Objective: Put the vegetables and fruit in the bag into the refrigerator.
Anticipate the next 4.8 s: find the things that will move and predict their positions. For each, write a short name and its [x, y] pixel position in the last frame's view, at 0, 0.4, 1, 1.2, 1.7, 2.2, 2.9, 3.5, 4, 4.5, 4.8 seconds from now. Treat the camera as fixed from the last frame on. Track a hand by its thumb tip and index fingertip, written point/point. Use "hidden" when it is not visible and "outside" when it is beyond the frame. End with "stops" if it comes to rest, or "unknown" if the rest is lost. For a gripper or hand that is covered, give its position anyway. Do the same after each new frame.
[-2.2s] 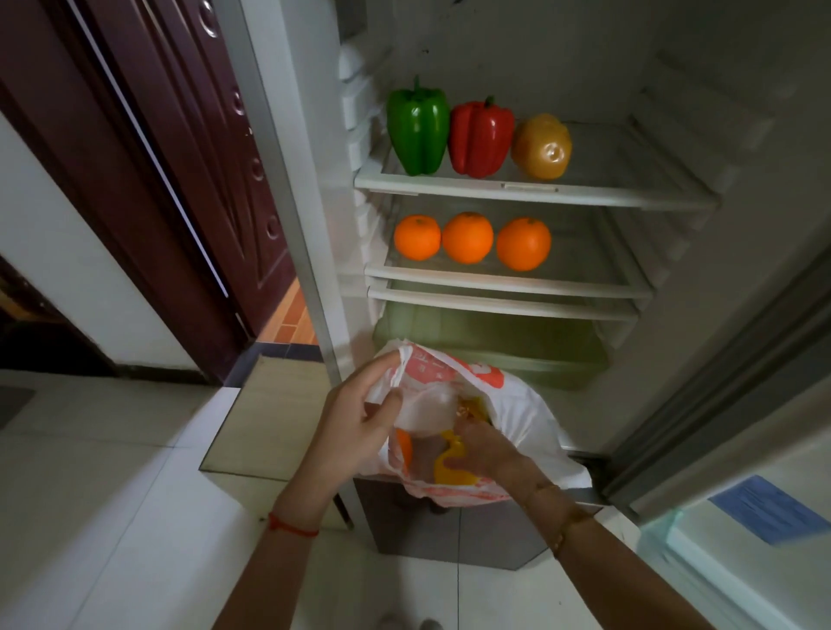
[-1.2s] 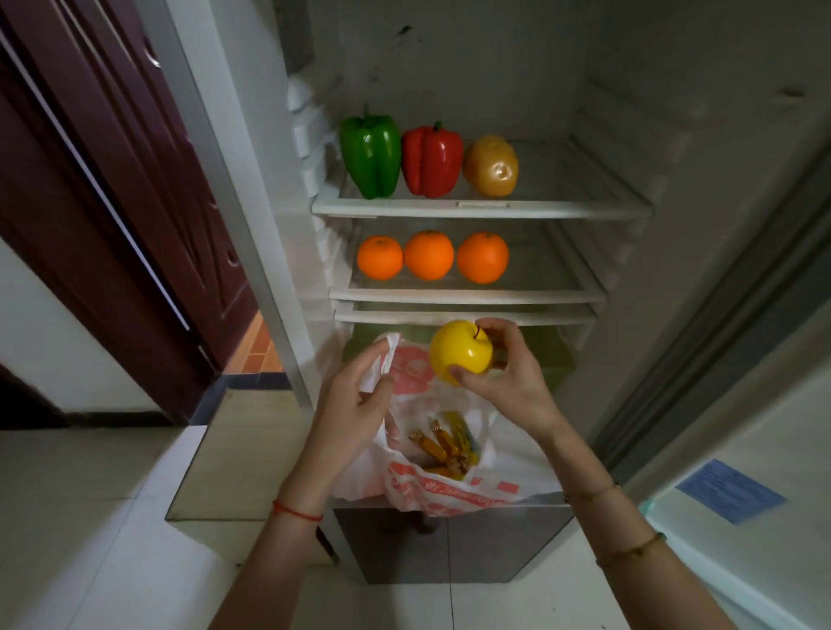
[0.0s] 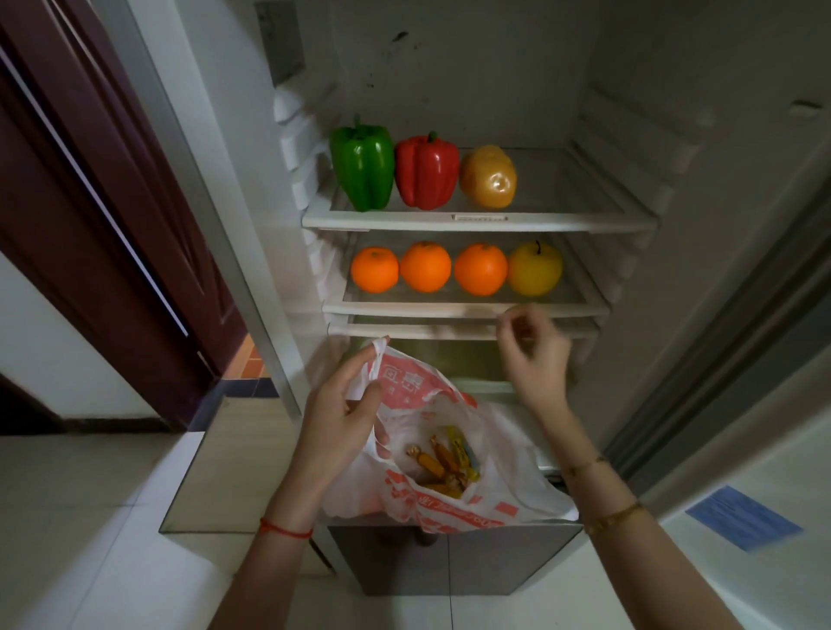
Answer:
white plastic bag with red print: [441, 448] [440, 457] [422, 463] [422, 462] [434, 460] [468, 453] [473, 442] [458, 447] [445, 447] stops
orange: [376, 489] [376, 489] [374, 484] [373, 482] [431, 411] [566, 315] [571, 271] [568, 277] stops
left hand: [377, 381]/[385, 340] [345, 426]/[354, 383] [327, 438]/[334, 395] [336, 434]/[344, 395] [374, 397]/[378, 354] [417, 375]/[430, 333] [425, 361]/[433, 320] [406, 373]/[414, 330] [381, 407]/[385, 363] [370, 429]/[380, 388] [378, 423]/[387, 381]
right hand: [503, 320]/[503, 326] [381, 473]/[378, 443] [363, 494]/[353, 461] [361, 502]/[358, 451] [426, 427]/[441, 387] [538, 325]/[590, 295] [549, 285]/[601, 260] [556, 308]/[599, 294] [433, 438]/[440, 444] [414, 451]/[442, 447] [426, 458]/[440, 447]

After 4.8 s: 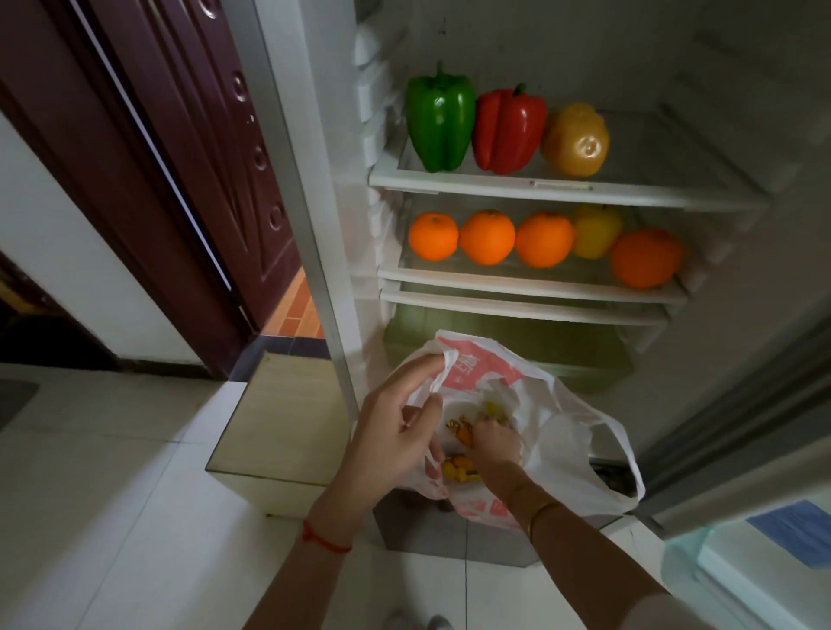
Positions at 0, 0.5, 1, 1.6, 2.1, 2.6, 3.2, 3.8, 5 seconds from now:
white plastic bag with red print: [506, 429] [503, 445] [536, 470] [539, 472] [529, 466] [511, 460] [512, 445] [514, 449] [541, 470]
gold-wrapped candy: [464, 433] [526, 415] [773, 568] [729, 569] [718, 576] [732, 592] stops
yellow and gold wrapped candies: [461, 469] [461, 469] [461, 469] [461, 469] [461, 469] [461, 469] [455, 470] [460, 475] [689, 519]
left hand: [437, 396]/[448, 355] [502, 390]/[526, 354] [549, 401]/[579, 365] [540, 407]/[573, 375] [528, 404]/[544, 366] [487, 415]/[509, 378] [449, 416]/[467, 382] [460, 414]/[477, 378] [570, 413]/[599, 378]
right hand: [465, 433]/[480, 424] [516, 417]/[525, 423] [759, 554]/[759, 573] [713, 564]/[729, 588] [723, 554]/[751, 575] [499, 462]/[501, 448] [479, 495]/[479, 481] [478, 492]/[476, 473] [684, 519]/[693, 536]

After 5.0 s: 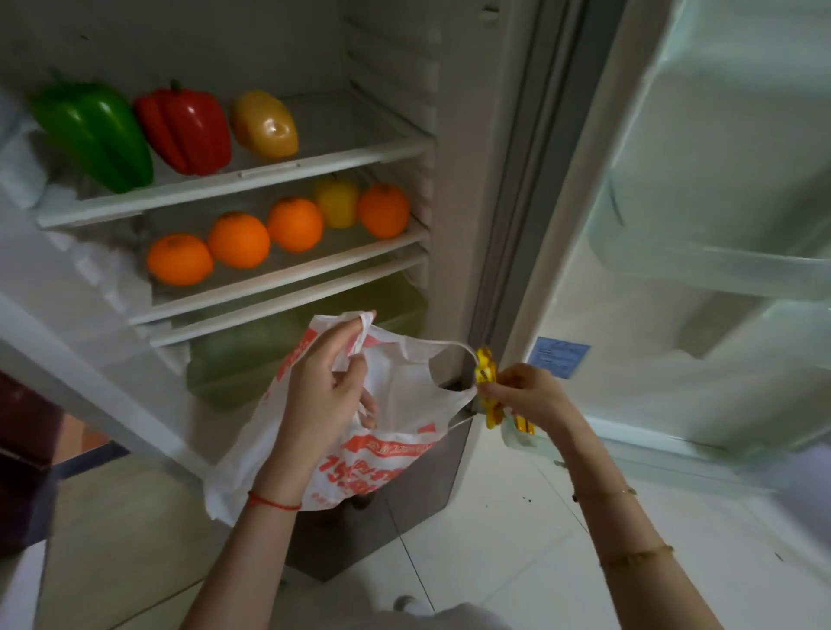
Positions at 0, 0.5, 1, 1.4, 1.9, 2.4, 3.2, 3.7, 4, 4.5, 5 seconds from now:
white plastic bag with red print: [357, 416] [369, 418] [357, 421] [346, 421] [316, 420] [303, 412] [342, 404] [396, 407] [414, 409] [412, 410] [395, 412]
yellow and gold wrapped candies: [488, 387] [530, 401] [525, 413] [522, 413] [522, 413] [522, 413] [522, 413] [522, 413] [522, 413] hidden hidden
yellow-wrapped candy: [352, 406] [352, 406] [352, 406] [352, 406] [352, 406] [349, 405] [382, 404] [500, 384] [572, 409] [527, 408] hidden
left hand: [360, 356]/[368, 316] [372, 360]/[375, 322] [343, 368]/[352, 327] [315, 372]/[318, 329] [300, 371]/[303, 330] [294, 358]/[293, 313] [322, 346]/[327, 303] [395, 342]/[399, 300] [418, 342]/[418, 304] [411, 347]/[412, 307] [386, 352]/[386, 308]
right hand: [483, 389]/[493, 397] [520, 404]/[539, 415] [523, 400]/[546, 406] [423, 372]/[421, 385] [372, 406]/[364, 400] [342, 406]/[357, 407] [373, 410]/[382, 404] [488, 384]/[489, 379] [561, 409]/[570, 413] [534, 420]/[549, 422] [494, 391]/[503, 401]

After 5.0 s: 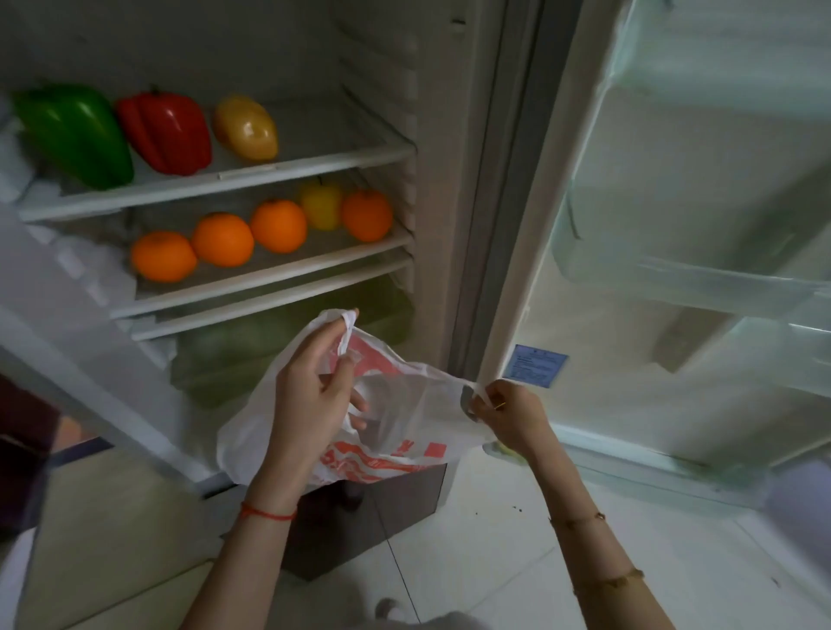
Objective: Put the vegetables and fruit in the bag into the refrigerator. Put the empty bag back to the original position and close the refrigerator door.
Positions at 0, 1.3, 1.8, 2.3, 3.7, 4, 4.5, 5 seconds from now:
white plastic bag with red print: [364, 413] outside [47, 579] [58, 479] [147, 500] stops
left hand: [351, 353]/[354, 310] outside outside outside outside outside outside/[130, 586] outside
right hand: [467, 397]/[477, 408] [96, 526]/[109, 528] outside [21, 436]/[11, 429] outside/[19, 454] [74, 536]/[101, 485] outside outside

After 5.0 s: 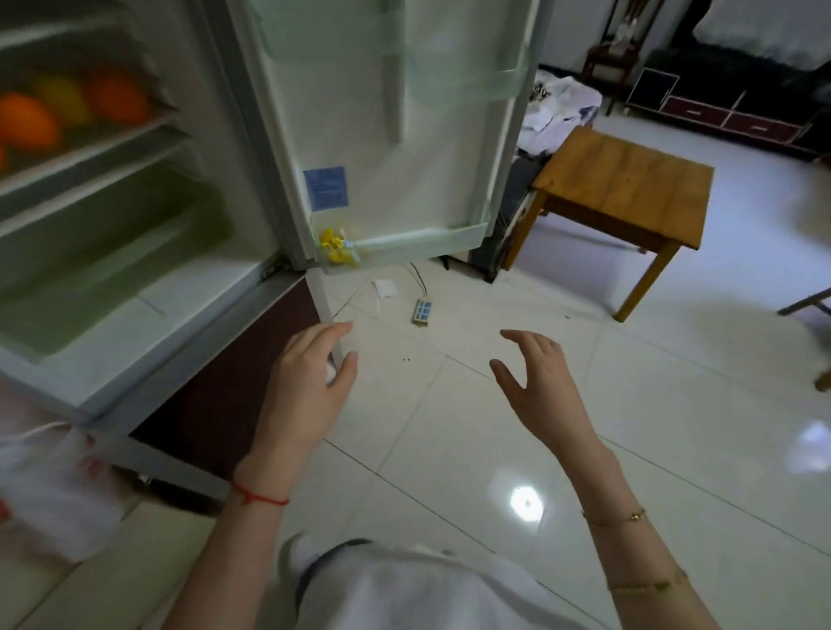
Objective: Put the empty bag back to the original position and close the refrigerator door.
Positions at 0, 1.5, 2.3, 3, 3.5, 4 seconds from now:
refrigerator door: [390, 130] [390, 130] [423, 61] [329, 169] [181, 120] [96, 88]
left hand: [349, 357]/[349, 327] [536, 93]/[524, 66] [624, 142]/[611, 101] [584, 232]/[559, 201] [419, 338]/[355, 312] [149, 397]/outside
right hand: [494, 364]/[503, 334] [561, 37]/[549, 46] [612, 94]/[586, 87] [574, 187]/[553, 139] [421, 278]/[381, 223] [151, 333]/[72, 264]

